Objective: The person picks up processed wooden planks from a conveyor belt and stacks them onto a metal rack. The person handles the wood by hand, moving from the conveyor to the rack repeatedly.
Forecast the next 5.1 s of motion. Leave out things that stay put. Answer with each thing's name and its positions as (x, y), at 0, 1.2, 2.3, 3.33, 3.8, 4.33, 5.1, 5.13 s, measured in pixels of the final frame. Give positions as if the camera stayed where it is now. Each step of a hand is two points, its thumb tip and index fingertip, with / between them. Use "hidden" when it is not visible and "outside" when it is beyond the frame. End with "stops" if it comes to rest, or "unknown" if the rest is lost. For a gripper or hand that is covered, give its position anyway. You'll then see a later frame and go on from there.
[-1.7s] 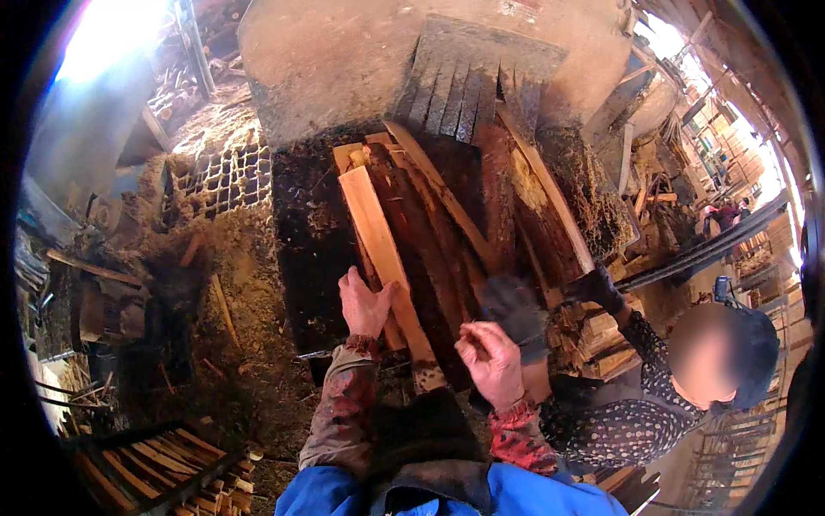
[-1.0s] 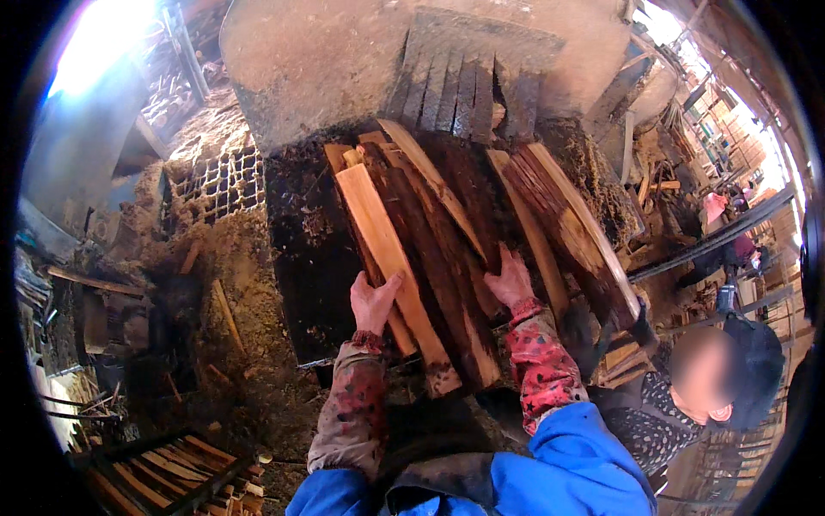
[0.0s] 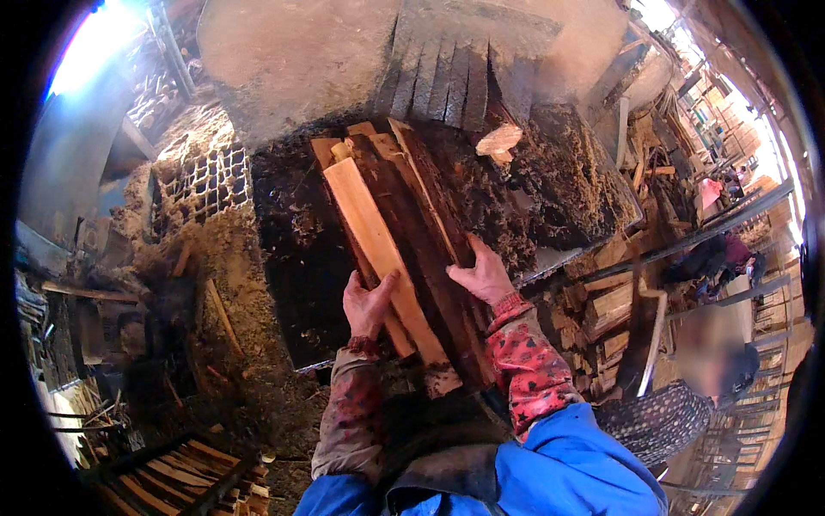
bundle of pale and bark-edged planks: (393, 264) (388, 247) (401, 255) (402, 258) (405, 257) (407, 259) stops
narrow pale plank: hidden hidden hidden (534, 219) (534, 219) (524, 247) (456, 220) (456, 221)
right hand: (449, 268)/(468, 235) (429, 341)/(437, 305) (459, 280)/(473, 254) (500, 293)/(511, 274) (467, 291)/(479, 269) (536, 323)/(555, 299) (463, 249)/(466, 248) (462, 253)/(466, 251)

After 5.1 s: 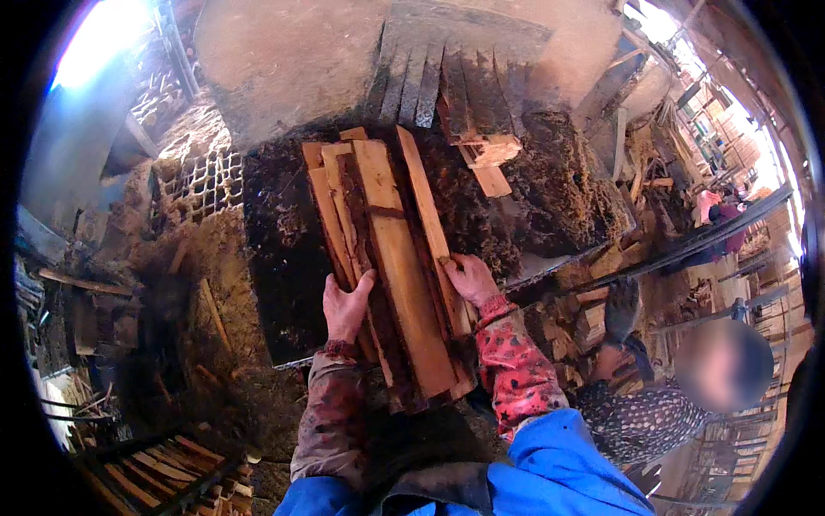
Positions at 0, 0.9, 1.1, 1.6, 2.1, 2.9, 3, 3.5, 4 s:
bundle of pale and bark-edged planks: (387, 268) (368, 324) (367, 327) (364, 340) (325, 385) (329, 460) (334, 471) outside outside
narrow pale plank: (433, 226) (415, 295) (416, 300) (418, 331) (369, 375) (335, 441) (341, 453) outside outside
left hand: (368, 272)/(351, 272) (350, 358)/(344, 353) (353, 362)/(351, 351) (338, 386)/(348, 367) (327, 439)/(326, 414) (349, 487)/(355, 469) (355, 498)/(362, 479) outside outside
right hand: (443, 259)/(449, 257) (429, 318)/(427, 318) (428, 326)/(428, 319) (417, 343)/(417, 332) (381, 390)/(382, 373) (349, 443)/(339, 422) (354, 453)/(345, 433) outside outside

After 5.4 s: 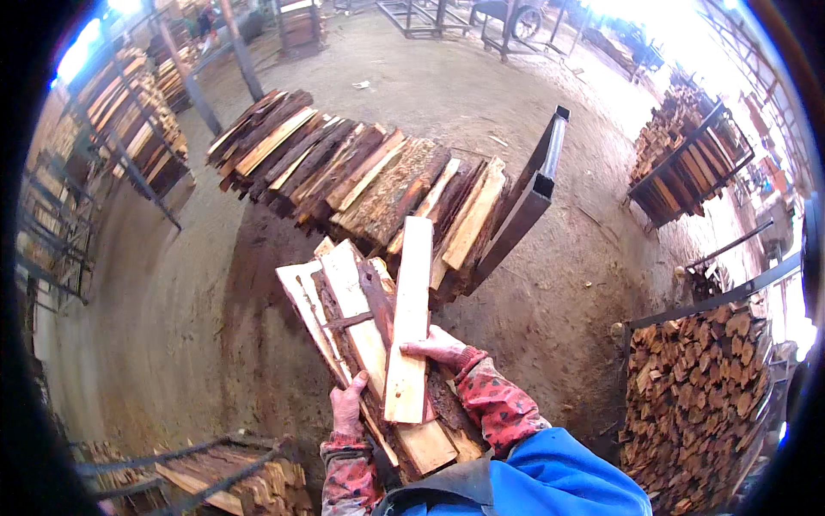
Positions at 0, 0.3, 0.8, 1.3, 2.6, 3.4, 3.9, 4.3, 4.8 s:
bundle of pale and bark-edged planks: (371, 348) (373, 289) (432, 199) (457, 208) (449, 213) stops
narrow pale plank: (411, 320) (413, 271) (468, 229) (460, 212) hidden hidden hidden hidden hidden
left hand: (363, 373)/(364, 374) (360, 307)/(356, 309) (430, 199)/(421, 191) (447, 218)/(429, 196) (400, 236)/(385, 228) (330, 305)/(329, 305) (292, 291)/(291, 284) (347, 324)/(347, 316) (370, 319)/(364, 315)
right hand: (402, 345)/(396, 333) (405, 282)/(398, 277) (451, 244)/(462, 244) (456, 279)/(473, 278) (442, 328)/(454, 328) (402, 376)/(404, 379) (334, 372)/(343, 375) (344, 418)/(346, 420) (377, 442)/(377, 443)

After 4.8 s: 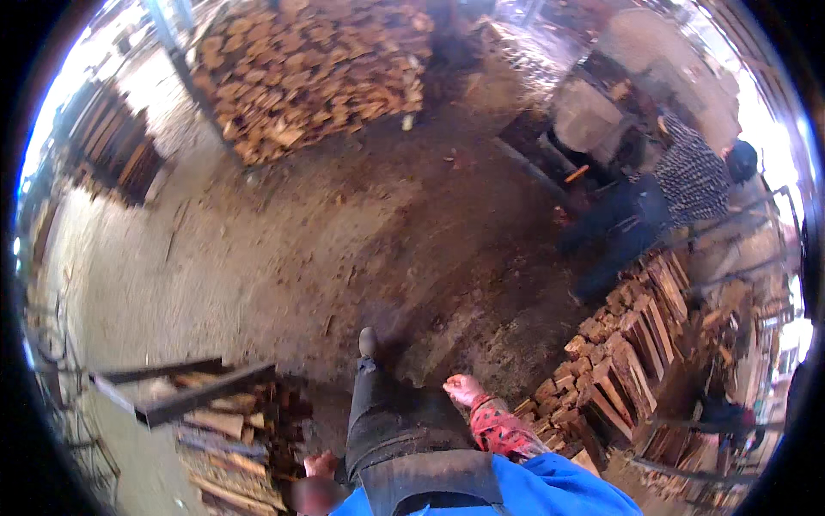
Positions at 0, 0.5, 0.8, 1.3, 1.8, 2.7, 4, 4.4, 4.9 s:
left hand: (328, 452)/(329, 457) (309, 322)/(308, 326) (351, 244)/(348, 251) (371, 260)/(366, 261) (443, 137)/(437, 141) (567, 91)/(563, 93) (601, 93)/(597, 84) (592, 92)/(588, 84) (591, 89)/(583, 84)
right hand: (440, 386)/(444, 382) (459, 355)/(461, 356) (479, 347)/(475, 355) (517, 250)/(519, 256) (538, 197)/(536, 207) (605, 112)/(605, 115) (596, 93)/(608, 101) (590, 98)/(600, 108) (595, 95)/(599, 102)

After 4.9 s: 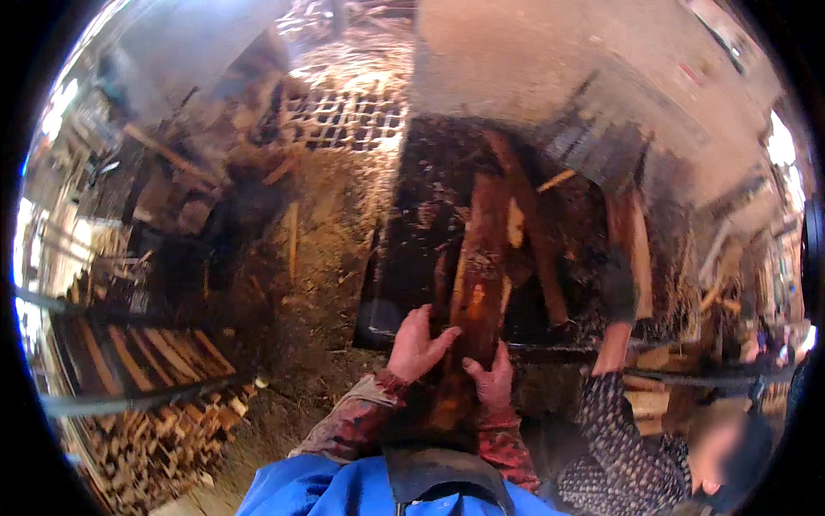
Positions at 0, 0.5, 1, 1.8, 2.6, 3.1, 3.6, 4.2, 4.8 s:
bundle of reddish bark slabs: (477, 290) (466, 281) (474, 283) (480, 282) (482, 276) (483, 275) (501, 271) (497, 269) (504, 260)
long reddish bark slab: (535, 230) (535, 230) (535, 230) (546, 276) (514, 278) (511, 277) (533, 274) hidden hidden
left hand: (454, 332)/(432, 310) (453, 331)/(434, 314) (461, 305)/(452, 305) (474, 307)/(465, 304) (481, 310)/(457, 297) (473, 301)/(454, 295) (482, 294)/(458, 278) (487, 295)/(451, 278) (474, 276)/(458, 274)
right hand: (467, 360)/(485, 335) (464, 332)/(477, 315) (468, 339)/(480, 316) (529, 318)/(554, 296) (515, 306)/(531, 288) (504, 337)/(536, 307) (486, 350)/(514, 320) (533, 316)/(559, 292) (486, 309)/(522, 286)

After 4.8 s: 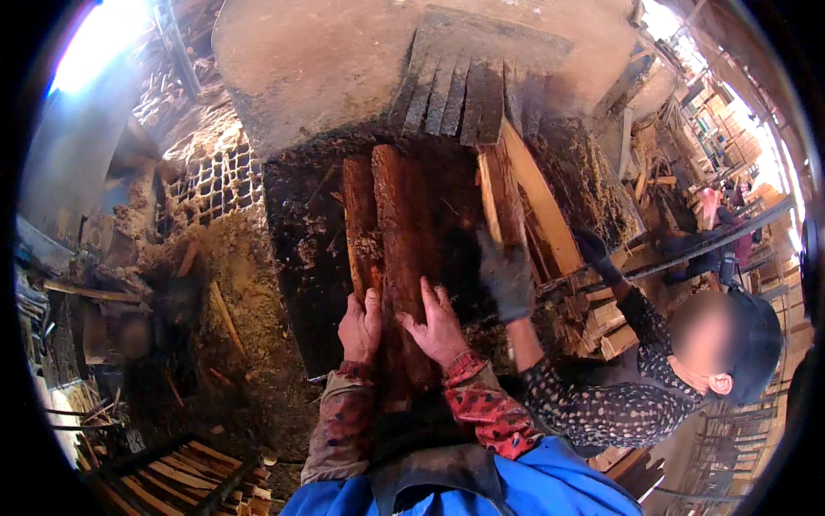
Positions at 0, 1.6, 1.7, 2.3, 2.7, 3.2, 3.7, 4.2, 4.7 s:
bundle of reddish bark slabs: (391, 271) (401, 275) (400, 275) (402, 271) (402, 265) (400, 271) (400, 266) (400, 288) (402, 289)
narrow dark bark slab: hidden (455, 260) (455, 260) (456, 259) (455, 260) (478, 254) (437, 251) (422, 272) (431, 273)
left hand: (376, 293)/(365, 295) (404, 298)/(371, 286) (405, 298)/(372, 286) (407, 299)/(373, 287) (408, 296)/(375, 279) (401, 299)/(371, 289) (394, 300)/(370, 291) (397, 317)/(383, 314) (394, 317)/(383, 315)
right hand: (403, 318)/(429, 279) (466, 327)/(484, 303) (467, 328)/(487, 303) (459, 352)/(487, 307) (450, 344)/(476, 301) (474, 337)/(497, 296) (431, 306)/(450, 268) (453, 315)/(451, 289) (557, 212)/(562, 212)

